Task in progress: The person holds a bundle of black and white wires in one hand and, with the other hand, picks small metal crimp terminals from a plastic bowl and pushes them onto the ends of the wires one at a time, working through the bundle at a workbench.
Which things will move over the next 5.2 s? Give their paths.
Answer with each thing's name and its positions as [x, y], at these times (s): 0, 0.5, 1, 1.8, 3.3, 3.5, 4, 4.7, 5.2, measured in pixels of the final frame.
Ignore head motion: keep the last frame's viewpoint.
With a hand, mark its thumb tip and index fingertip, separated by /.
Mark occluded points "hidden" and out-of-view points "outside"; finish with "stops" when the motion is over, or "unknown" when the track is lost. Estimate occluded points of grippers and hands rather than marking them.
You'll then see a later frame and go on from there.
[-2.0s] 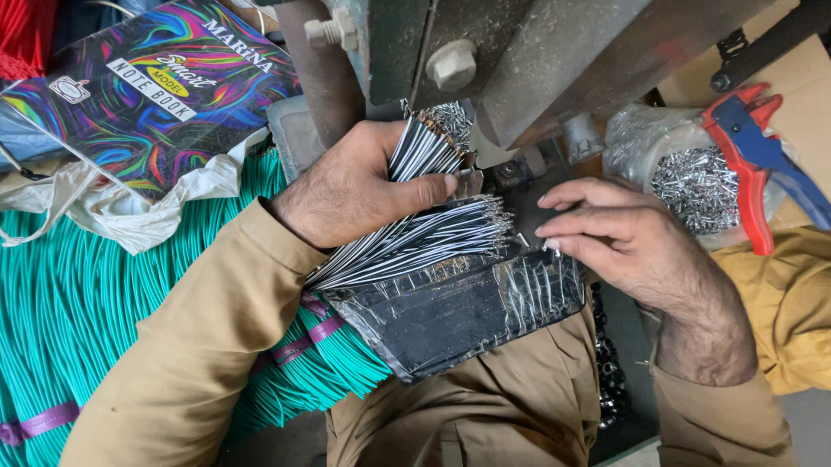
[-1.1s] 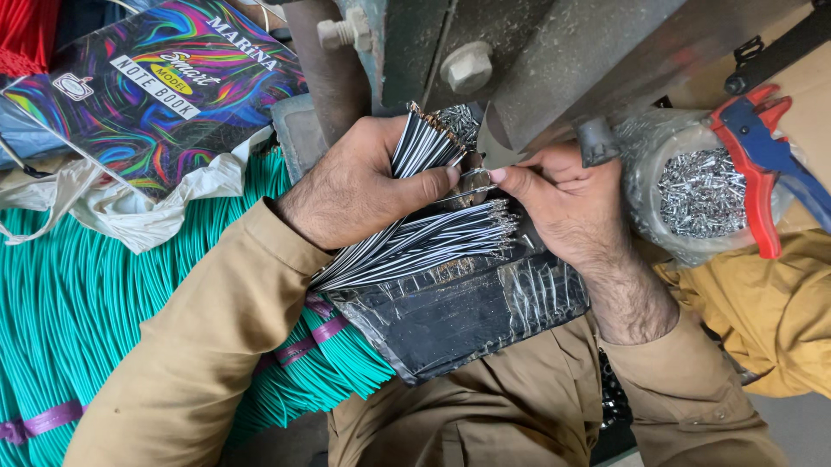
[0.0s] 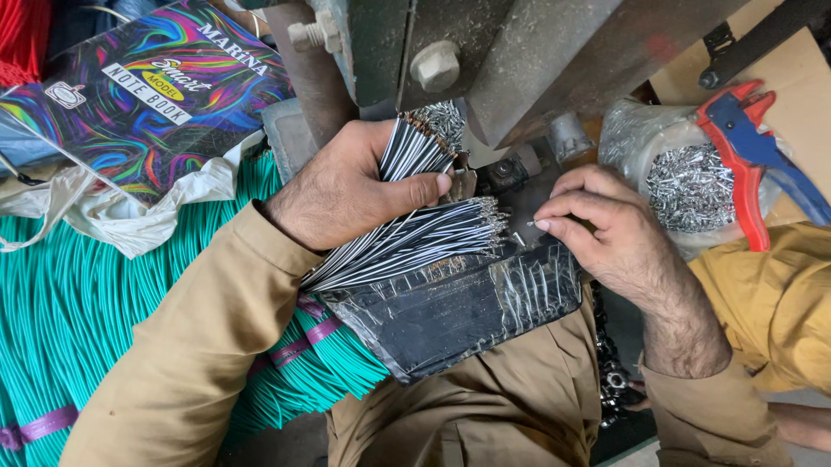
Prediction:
small metal crimp terminal: [534, 223] [540, 182] [484, 172] [470, 169] hidden hidden hidden hidden hidden
small metal crimp terminal: [518, 239] [518, 239] [518, 239] [518, 239] [470, 170] hidden hidden hidden hidden
right hand: [544, 226]/[541, 212] [551, 191]/[544, 175] [509, 168]/[505, 160] [491, 176]/[490, 164] [491, 173]/[487, 152] [489, 172]/[492, 150] [620, 158]/[615, 149] [664, 200]/[662, 176] [680, 163]/[674, 154]

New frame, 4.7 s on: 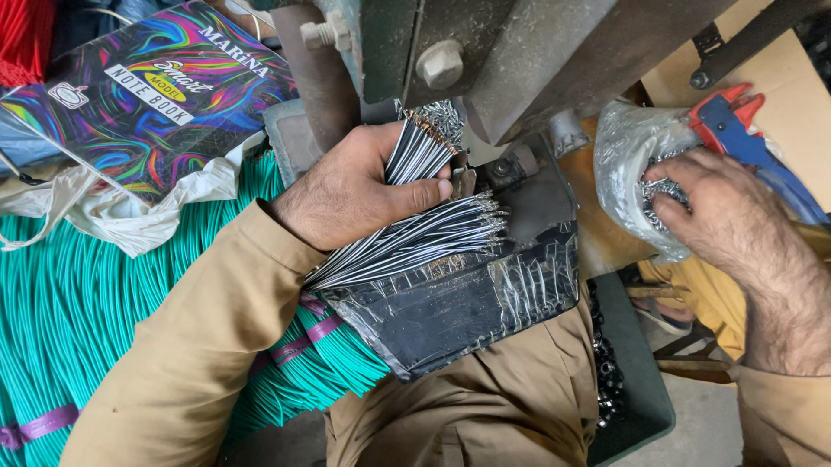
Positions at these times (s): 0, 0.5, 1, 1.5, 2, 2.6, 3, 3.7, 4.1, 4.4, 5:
handful of metal crimp terminals: hidden [682, 166] [533, 236] stops
small metal crimp terminal: hidden hidden hidden hidden [540, 187] [539, 200] [540, 208] [486, 172] [470, 171] [469, 171] [482, 188]
right hand: [658, 201]/[656, 177] [673, 165]/[668, 156] [557, 251]/[544, 230] [566, 242]/[550, 231] [552, 213]/[543, 198] [551, 201]/[550, 189] [549, 214]/[557, 209] [523, 171]/[515, 167] [491, 176]/[491, 165] [488, 175]/[489, 170] [507, 205]/[505, 194]

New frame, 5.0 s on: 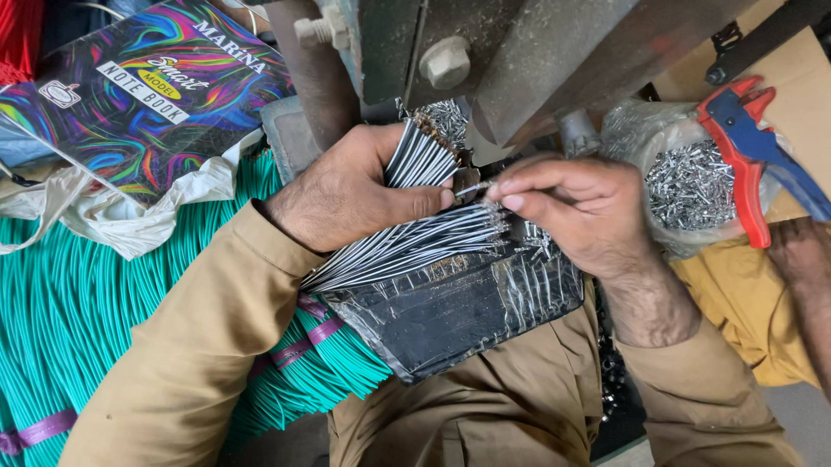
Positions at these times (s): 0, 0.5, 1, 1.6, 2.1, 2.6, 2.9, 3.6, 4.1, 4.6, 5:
small metal crimp terminal: hidden [522, 204] [527, 209] [482, 170] [469, 168] hidden hidden hidden hidden hidden hidden
small metal crimp terminal: hidden hidden hidden hidden hidden [527, 214] [530, 179] hidden hidden hidden hidden
left hand: [449, 202]/[452, 182] [446, 190]/[456, 177] [453, 193]/[459, 169] [440, 181]/[445, 164] [439, 181]/[447, 163] [448, 185]/[455, 174] [449, 184]/[453, 174] [444, 179]/[444, 173] [454, 198]/[450, 174] [444, 185]/[447, 177] [443, 182]/[447, 173]
right hand: [510, 203]/[508, 192] [526, 217]/[525, 194] [534, 216]/[538, 205] [506, 164]/[515, 167] [488, 174]/[487, 166] [534, 223]/[533, 207] [537, 183]/[539, 176] [493, 169]/[500, 168] [531, 195]/[521, 182] [548, 238]/[542, 224] [539, 229]/[540, 215]

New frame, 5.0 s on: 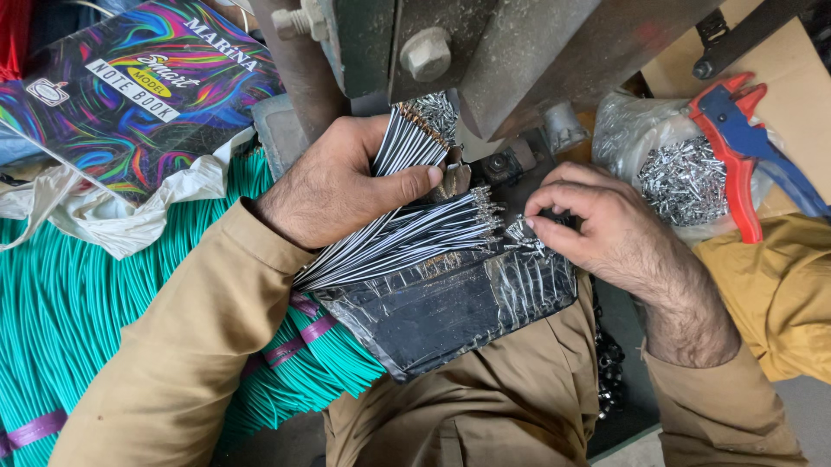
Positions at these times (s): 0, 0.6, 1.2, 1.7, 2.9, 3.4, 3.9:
small metal crimp terminal: hidden [540, 199] [512, 177] [471, 168] [457, 165] hidden hidden
left hand: [437, 180]/[440, 171] [442, 185]/[444, 169] [436, 179]/[440, 169] [440, 182]/[445, 163] [435, 175]/[440, 159] [438, 193]/[436, 175] [423, 200]/[424, 182]
right hand: [534, 227]/[535, 213] [552, 205]/[542, 186] [529, 182]/[525, 172] [489, 171]/[492, 167] [475, 166]/[475, 161] [529, 227]/[525, 207] [556, 230]/[549, 209]

